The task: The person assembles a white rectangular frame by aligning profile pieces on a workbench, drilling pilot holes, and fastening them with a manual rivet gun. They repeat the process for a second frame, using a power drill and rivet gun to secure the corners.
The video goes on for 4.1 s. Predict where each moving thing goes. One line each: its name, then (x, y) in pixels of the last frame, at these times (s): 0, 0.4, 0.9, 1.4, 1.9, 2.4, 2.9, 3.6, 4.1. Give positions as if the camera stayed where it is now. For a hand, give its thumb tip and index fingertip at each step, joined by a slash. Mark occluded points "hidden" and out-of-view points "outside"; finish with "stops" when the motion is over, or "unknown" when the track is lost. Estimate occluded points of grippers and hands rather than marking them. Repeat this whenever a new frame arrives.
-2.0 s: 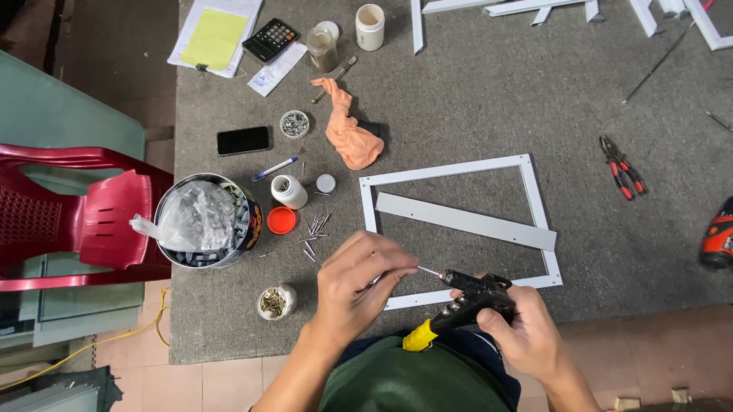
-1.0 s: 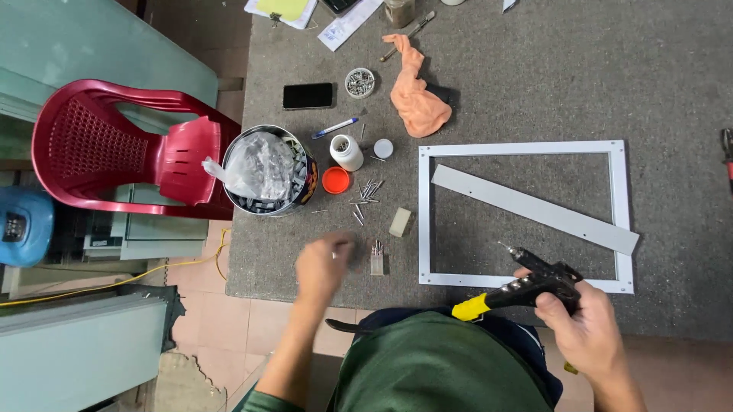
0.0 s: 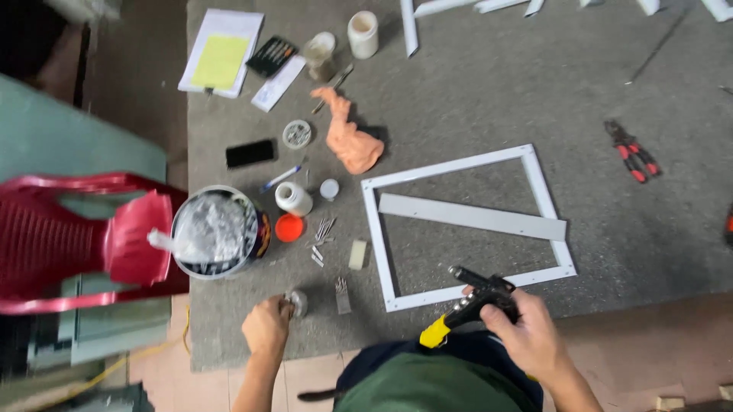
black rivet gun with yellow handles: (475, 306) (525, 326) (582, 384) (578, 384) (481, 352) (450, 333) (452, 333) (454, 335) (449, 343)
silver blind rivet: (467, 272) (492, 284) (532, 343) (541, 348) hidden hidden hidden hidden hidden
small brass hanger ring: hidden hidden (521, 334) (546, 350) hidden hidden hidden hidden hidden
left hand: (290, 307)/(285, 308) (301, 281)/(306, 289) (514, 327)/(521, 314) (547, 356)/(549, 353) (449, 324)/(444, 328) (431, 302)/(428, 301) (431, 301)/(426, 307) (429, 304)/(420, 310) (465, 356)/(434, 323)
right hand: (484, 304)/(469, 290) (537, 332)/(515, 314) (599, 403)/(555, 362) (581, 401)/(564, 366) (477, 355)/(483, 348) (439, 319)/(458, 319) (436, 309)/(455, 316) (437, 306)/(458, 307) (429, 311)/(443, 333)

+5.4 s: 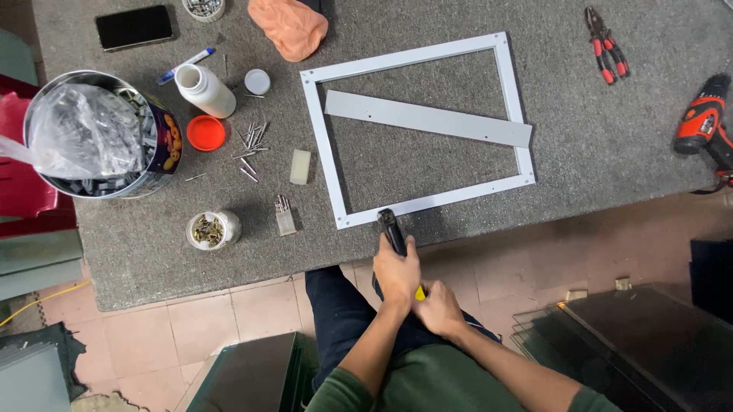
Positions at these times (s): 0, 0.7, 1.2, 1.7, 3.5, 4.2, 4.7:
black rivet gun with yellow handles: (401, 254) (406, 261) (403, 258) (397, 251) (543, 231) (501, 257) (531, 260)
silver blind rivet: hidden hidden hidden hidden hidden (442, 177) (482, 155)
left hand: (408, 239)/(399, 247) (392, 250)/(402, 263) (408, 246)/(392, 245) (403, 241)/(397, 250) (260, 138)/(260, 137) (416, 163)/(430, 168) (449, 164)/(463, 169)
right hand: (409, 301)/(409, 299) (427, 280)/(420, 255) (416, 318)/(422, 317) (406, 307)/(402, 301) (548, 274)/(548, 296) (539, 289)/(526, 317) (575, 292)/(555, 318)

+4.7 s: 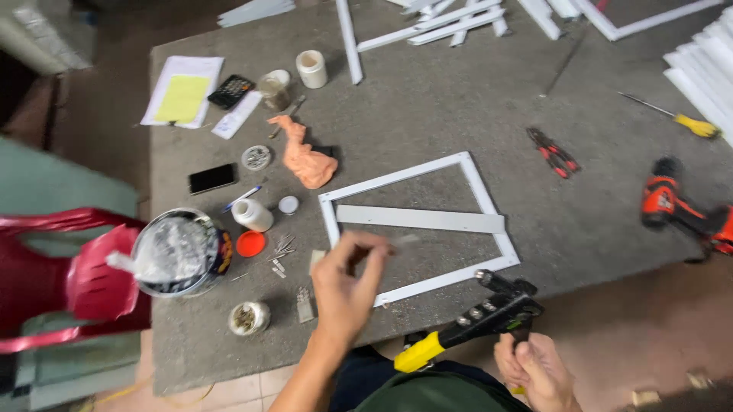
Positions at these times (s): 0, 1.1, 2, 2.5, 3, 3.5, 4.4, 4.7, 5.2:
black rivet gun with yellow handles: (487, 320) (463, 313) (433, 333) (447, 345) (438, 342) (422, 340) (420, 333) (421, 331) (474, 328)
silver blind rivet: (403, 240) hidden (319, 226) stops
silver blind rivet: hidden hidden (392, 300) (419, 328) (397, 307) (385, 295) (379, 294) (371, 292) (422, 285)
small brass hanger ring: hidden hidden hidden hidden hidden hidden (294, 293) (355, 298) (417, 287)
left hand: (381, 247)/(389, 249) (290, 263)/(289, 252) (390, 300)/(386, 298) (421, 332)/(416, 328) (400, 393)/(404, 281) (353, 322)/(354, 300) (290, 291)/(289, 291) (357, 302)/(355, 298) (422, 295)/(421, 299)
right hand: (519, 343)/(520, 373) (489, 338)/(496, 368) (472, 352)/(484, 375) (487, 370)/(496, 392) (470, 372)/(476, 396) (454, 360)/(466, 387) (452, 355)/(472, 383) (455, 360)/(487, 386) (504, 364)/(505, 383)

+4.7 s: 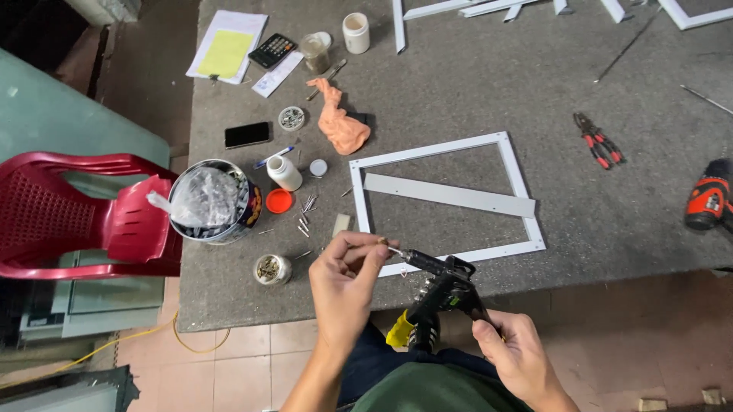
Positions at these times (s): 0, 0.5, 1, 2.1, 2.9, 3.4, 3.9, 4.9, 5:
black rivet gun with yellow handles: (441, 292) (494, 296) (536, 304) (534, 274) (525, 276) (524, 279) (518, 280) (512, 286) (512, 283)
silver blind rivet: (395, 250) (448, 245) hidden hidden hidden hidden hidden hidden hidden
small brass hanger ring: (384, 244) (446, 241) hidden hidden hidden hidden hidden hidden hidden
left hand: (385, 248)/(383, 244) (450, 250)/(448, 254) (502, 262)/(502, 270) (512, 264)/(510, 266) (506, 267)/(502, 269) (503, 266)/(499, 270) (532, 272)/(517, 282) (526, 273)/(509, 278) (523, 271)/(509, 276)
right hand: (473, 321)/(501, 351) (522, 332)/(519, 353) (553, 338)/(559, 371) (541, 276)/(553, 292) (529, 280)/(542, 300) (531, 283)/(542, 300) (532, 296)/(538, 305) (522, 335)/(515, 329) (517, 328)/(517, 335)

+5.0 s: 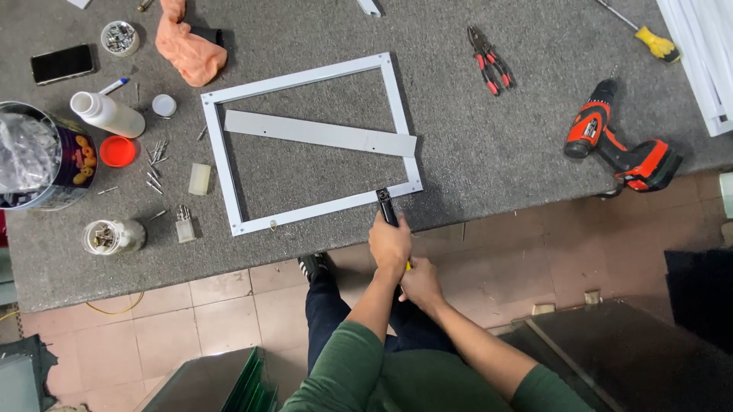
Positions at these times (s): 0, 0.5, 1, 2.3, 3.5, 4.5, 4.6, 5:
black rivet gun with yellow handles: (393, 229) (404, 228) (407, 227) (400, 228) (503, 212) (495, 178) stops
red and black pliers: (489, 61) (489, 61) (489, 61) (489, 61) (489, 61) (456, 195) (428, 232) (398, 227)
left hand: (402, 216)/(391, 221) (393, 228)/(398, 222) (416, 211)/(393, 218) (401, 219)/(395, 228) (393, 200)/(385, 196) (379, 201)/(369, 190) stops
right hand: (395, 273)/(396, 279) (407, 242)/(407, 226) (399, 265)/(406, 235) (397, 271)/(406, 272) (510, 250)/(517, 247) (439, 223)/(446, 222) (416, 251)/(415, 252) (393, 252)/(389, 242)

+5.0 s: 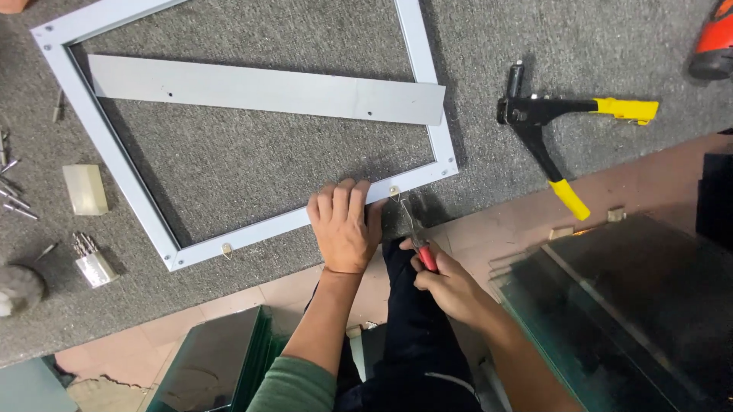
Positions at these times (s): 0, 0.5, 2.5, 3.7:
white rectangular frame: (252, 103) (252, 103) (235, 14) hidden
red and black pliers: (420, 243) (410, 242) (441, 270) hidden
left hand: (388, 196)/(366, 185) (387, 197)/(365, 188) (235, 78)/outside unknown
right hand: (416, 282)/(408, 259) (403, 276)/(404, 263) (423, 277)/(427, 275) unknown

